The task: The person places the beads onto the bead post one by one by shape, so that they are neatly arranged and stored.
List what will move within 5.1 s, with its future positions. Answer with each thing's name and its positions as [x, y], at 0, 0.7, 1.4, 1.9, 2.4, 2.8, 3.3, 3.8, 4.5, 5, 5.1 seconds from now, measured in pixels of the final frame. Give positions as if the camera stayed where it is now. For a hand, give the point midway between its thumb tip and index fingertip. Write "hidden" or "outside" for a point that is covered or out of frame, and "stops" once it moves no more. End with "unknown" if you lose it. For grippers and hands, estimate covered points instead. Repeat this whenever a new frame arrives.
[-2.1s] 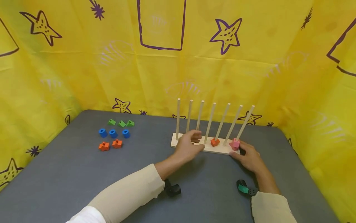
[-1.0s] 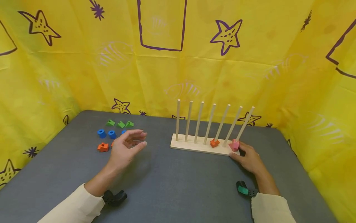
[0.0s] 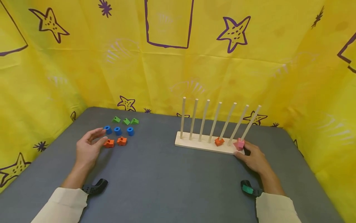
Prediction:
orange bead: [109, 144] [110, 143] [119, 133] [137, 121] [163, 113] [186, 105] [218, 98] [233, 96] [234, 105] [230, 114] [229, 116]
left hand: [101, 133] [106, 141] [116, 133] [134, 121] [161, 113] [186, 104] [218, 97] [235, 95] [236, 102] [229, 109] [229, 111]

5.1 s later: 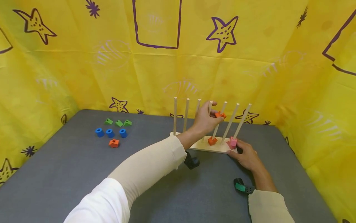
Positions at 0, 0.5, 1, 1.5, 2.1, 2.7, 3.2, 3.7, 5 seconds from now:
orange bead: [220, 115] [217, 124] [215, 131] [214, 135] stops
left hand: [220, 111] [217, 121] [215, 129] [213, 132] [206, 134] [191, 131] [162, 130] [136, 131] [110, 140]

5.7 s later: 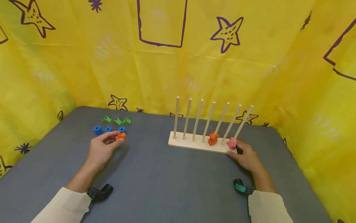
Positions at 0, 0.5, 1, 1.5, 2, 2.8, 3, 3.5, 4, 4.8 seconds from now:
orange bead: [121, 137] [139, 124] [167, 109] [194, 95] [220, 94] [228, 103] [227, 107] [223, 116] [219, 124] [216, 131]
left hand: [118, 136] [137, 123] [166, 108] [195, 94] [221, 92] [229, 100] [227, 103] [221, 112] [218, 122] [211, 133]

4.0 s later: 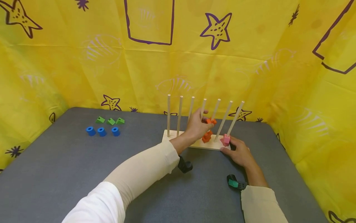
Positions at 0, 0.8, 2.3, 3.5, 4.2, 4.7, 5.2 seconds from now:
orange bead: [211, 121] [209, 129] stops
blue cylindrical bead: [90, 131] [90, 131] hidden [91, 132] [89, 126] [106, 116] [124, 102]
left hand: [210, 119] [204, 130] [104, 122] [85, 129] [87, 127] [104, 116] [123, 101]

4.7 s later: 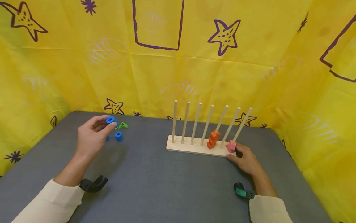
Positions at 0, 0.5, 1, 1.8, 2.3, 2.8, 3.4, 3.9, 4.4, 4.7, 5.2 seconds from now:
blue cylindrical bead: [111, 121] [131, 107] [164, 96] [200, 96] [202, 99] [199, 107] [196, 118] [195, 125] [193, 132] [192, 135] [191, 139]
left hand: [109, 121] [130, 106] [164, 95] [201, 96] [203, 100] [198, 106] [196, 117] [194, 125] [192, 133] [192, 135] [191, 138]

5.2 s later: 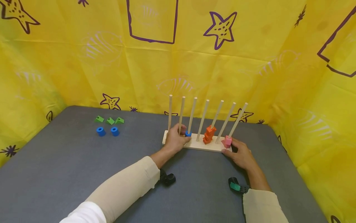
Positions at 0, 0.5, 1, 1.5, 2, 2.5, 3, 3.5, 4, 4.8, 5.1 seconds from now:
blue cylindrical bead: [101, 131] [101, 131] [101, 131] [101, 131] [101, 131] [101, 131] [100, 133] [101, 134] [100, 133] [123, 111] [145, 100]
left hand: [186, 134] [181, 134] [154, 128] [115, 121] [95, 121] [92, 126] [96, 130] [100, 134] [99, 133] [124, 110] [147, 99]

